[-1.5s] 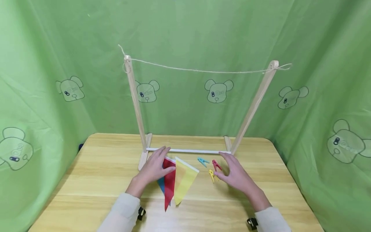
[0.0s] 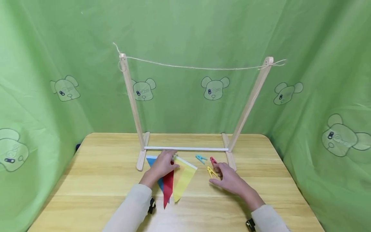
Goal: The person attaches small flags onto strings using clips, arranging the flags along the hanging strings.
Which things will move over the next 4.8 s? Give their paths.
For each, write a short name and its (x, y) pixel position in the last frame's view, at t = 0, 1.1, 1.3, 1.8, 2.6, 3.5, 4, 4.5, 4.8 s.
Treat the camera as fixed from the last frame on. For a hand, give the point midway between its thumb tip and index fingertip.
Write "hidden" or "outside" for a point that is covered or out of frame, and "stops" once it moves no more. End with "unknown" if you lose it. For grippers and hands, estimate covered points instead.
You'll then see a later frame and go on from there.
yellow clothespin: (212, 172) (212, 172) (212, 172) (212, 172) (212, 172) (213, 172) (212, 170) (215, 165) (215, 163)
right hand: (220, 173) (219, 176) (219, 176) (219, 175) (220, 176) (222, 174) (222, 172) (225, 168) (225, 166)

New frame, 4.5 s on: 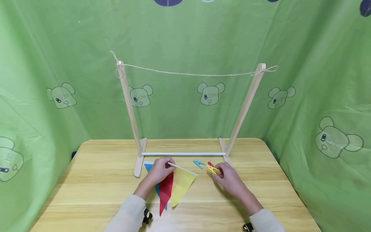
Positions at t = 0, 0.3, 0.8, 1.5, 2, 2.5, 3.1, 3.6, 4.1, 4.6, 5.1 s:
yellow triangular flag: (182, 182) (182, 182) (182, 178) (181, 175) (179, 171) (177, 166) (178, 157) (181, 151) (187, 147) (191, 143) (194, 139)
yellow clothespin: (213, 169) (213, 167) (214, 164) (215, 161) (212, 159) (213, 156) (215, 150) (217, 145) (221, 138) (224, 131) (231, 121)
left hand: (185, 167) (186, 166) (186, 163) (186, 161) (185, 158) (184, 152) (184, 145) (186, 140) (190, 135) (193, 131) (195, 128)
right hand: (222, 171) (223, 170) (224, 166) (224, 162) (222, 161) (224, 157) (226, 151) (228, 146) (231, 140) (236, 132) (243, 123)

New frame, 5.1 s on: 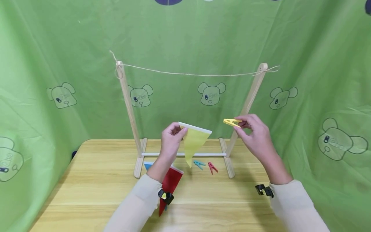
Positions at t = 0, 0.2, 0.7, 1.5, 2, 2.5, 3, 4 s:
yellow triangular flag: (194, 140) (195, 138) (201, 135) (209, 129) (214, 122) (221, 117) (224, 113) (234, 102)
yellow clothespin: (231, 122) (233, 120) (236, 114) (245, 100) (247, 92) (252, 85) (256, 77) (257, 69)
left hand: (195, 129) (196, 127) (202, 123) (209, 115) (213, 109) (219, 102) (223, 98) (232, 88)
right hand: (244, 123) (246, 121) (248, 115) (256, 102) (259, 94) (264, 87) (268, 79) (270, 71)

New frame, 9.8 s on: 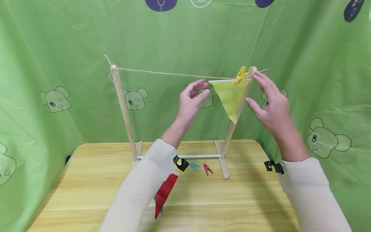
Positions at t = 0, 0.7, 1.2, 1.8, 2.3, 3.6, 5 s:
left hand: (216, 87) (207, 104) (201, 119) (196, 137) (190, 148) (172, 164) (170, 164)
right hand: (257, 89) (248, 110) (238, 123) (225, 137) (219, 148) (215, 162) (214, 171)

